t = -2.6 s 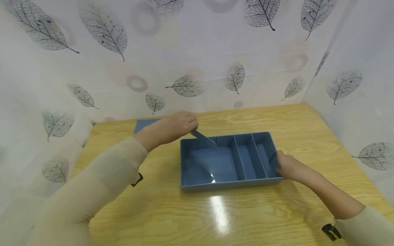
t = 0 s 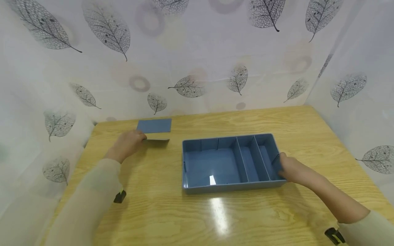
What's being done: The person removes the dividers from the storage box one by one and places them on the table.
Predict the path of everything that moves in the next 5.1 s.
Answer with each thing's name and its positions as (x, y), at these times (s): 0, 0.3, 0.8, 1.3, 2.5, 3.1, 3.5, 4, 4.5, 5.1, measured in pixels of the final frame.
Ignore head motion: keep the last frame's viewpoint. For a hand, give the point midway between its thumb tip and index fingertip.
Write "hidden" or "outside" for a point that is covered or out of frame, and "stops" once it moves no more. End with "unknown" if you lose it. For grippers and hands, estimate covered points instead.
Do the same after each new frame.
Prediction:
left hand: (143, 140) (145, 146) (145, 148) (146, 150) (163, 149) (183, 150) (195, 153) (214, 157) (224, 155) (241, 153)

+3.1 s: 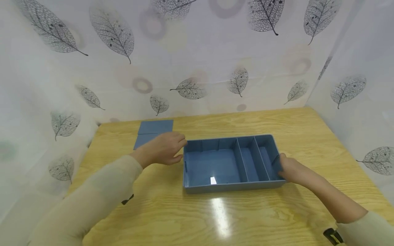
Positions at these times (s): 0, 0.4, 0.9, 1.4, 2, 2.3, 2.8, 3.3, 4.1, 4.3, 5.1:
left hand: (184, 150) (196, 153) (214, 157) (224, 155) (241, 153) (245, 155) (243, 160) (245, 159) (247, 153) (248, 151) (243, 148)

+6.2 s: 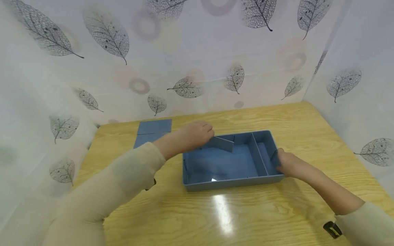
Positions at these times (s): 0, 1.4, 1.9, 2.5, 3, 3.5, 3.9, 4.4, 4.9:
blue plastic divider: (219, 142) (164, 141) (152, 144) (148, 149) (151, 153) (152, 158) (149, 161) stops
left hand: (207, 134) (153, 138) (140, 143) (136, 150) (140, 154) (142, 163) (144, 167) (147, 168) (149, 165)

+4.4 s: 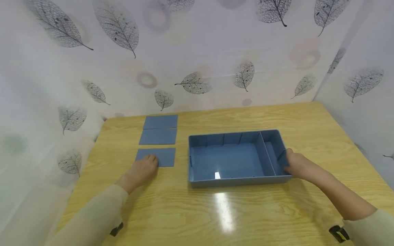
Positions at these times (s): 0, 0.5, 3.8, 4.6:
left hand: (152, 163) (154, 161) (251, 148) (267, 150)

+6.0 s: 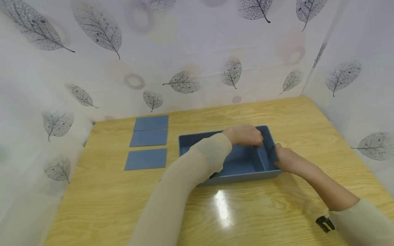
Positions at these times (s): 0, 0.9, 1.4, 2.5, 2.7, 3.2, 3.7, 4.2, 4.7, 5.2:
blue plastic divider: (259, 154) (260, 149) (263, 146) (264, 144) (262, 145) (246, 139) (223, 143) (202, 147) (183, 155) (163, 161)
left hand: (256, 146) (258, 138) (259, 136) (246, 134) (244, 136) (228, 134) (206, 141) (184, 148) (166, 155) (148, 161)

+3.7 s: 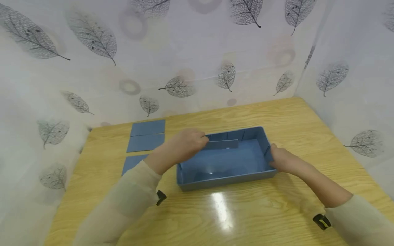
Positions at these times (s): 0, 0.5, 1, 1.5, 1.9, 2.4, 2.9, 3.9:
blue plastic divider: (219, 145) (198, 150) (180, 158) (161, 164) (146, 168) (138, 173) (140, 180) (141, 188)
left hand: (203, 143) (181, 151) (163, 159) (145, 165) (130, 168) (123, 175) (127, 182) (133, 194)

